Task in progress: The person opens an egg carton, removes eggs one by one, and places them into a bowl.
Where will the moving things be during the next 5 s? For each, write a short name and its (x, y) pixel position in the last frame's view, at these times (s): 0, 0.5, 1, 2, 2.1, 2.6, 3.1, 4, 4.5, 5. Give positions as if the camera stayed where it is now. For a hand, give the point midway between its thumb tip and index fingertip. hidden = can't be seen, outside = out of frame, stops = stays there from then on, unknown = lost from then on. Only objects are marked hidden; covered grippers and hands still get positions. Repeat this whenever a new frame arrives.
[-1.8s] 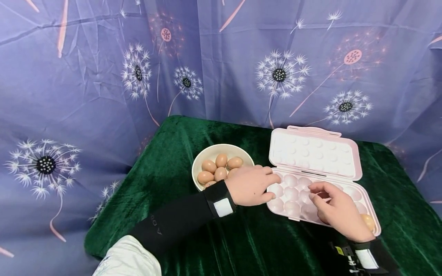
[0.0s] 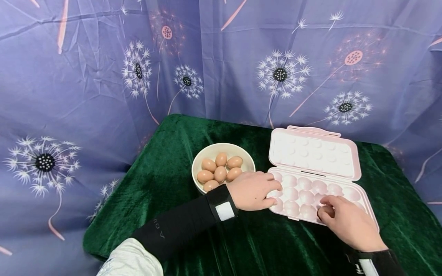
brown egg: (327, 211) (317, 200) (290, 191) (279, 192) (278, 192) (259, 178) (241, 166) (235, 170) stops
left hand: (281, 196) (282, 195) (286, 193) (285, 193) (284, 192) (264, 178) (245, 168) (237, 169) (237, 173) (259, 167)
right hand: (322, 208) (315, 195) (294, 184) (281, 182) (281, 182) (287, 184) (292, 187) (294, 188) (296, 189) (308, 188)

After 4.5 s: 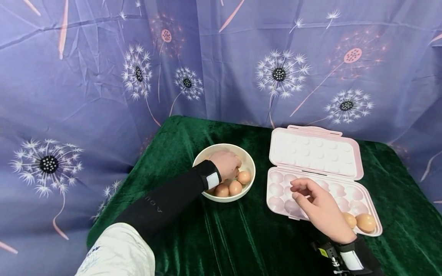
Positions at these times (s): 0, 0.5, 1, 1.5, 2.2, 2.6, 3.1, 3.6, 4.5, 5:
brown egg: (349, 221) (348, 220) (347, 219) (346, 218) (344, 217) (343, 217) (351, 203) (329, 186) (279, 176) (271, 178)
left hand: (237, 173) (258, 167) (276, 184) (277, 192) (275, 195) (274, 195) (271, 192) (272, 188) (274, 177) (275, 178)
right hand: (295, 189) (307, 188) (332, 195) (350, 207) (342, 216) (343, 214) (349, 199) (327, 183) (284, 172) (277, 173)

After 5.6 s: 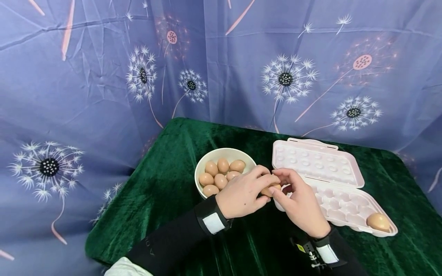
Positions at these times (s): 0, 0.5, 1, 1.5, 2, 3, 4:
brown egg: (271, 189) (264, 185) (229, 166) (227, 169) (226, 168) stops
left hand: (277, 189) (267, 185) (234, 170) (230, 175) unknown
right hand: (274, 180) (270, 180) (280, 183) (282, 186) (284, 187) (308, 193) (379, 216)

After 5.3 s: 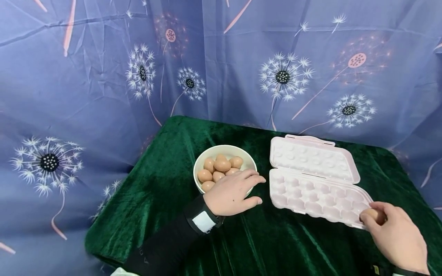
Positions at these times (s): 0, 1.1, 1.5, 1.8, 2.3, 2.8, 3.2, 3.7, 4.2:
brown egg: (372, 217) (319, 185) (293, 182) (279, 185) (270, 185) (271, 187) (260, 183) (236, 172) (233, 176)
left hand: (265, 191) (266, 185) (272, 186) (275, 187) (276, 191) (275, 190) (263, 184) (237, 174) (237, 178)
right hand: (373, 210) (320, 181) (295, 178) (282, 177) (274, 176) (273, 178) (274, 179) (282, 180) (283, 181)

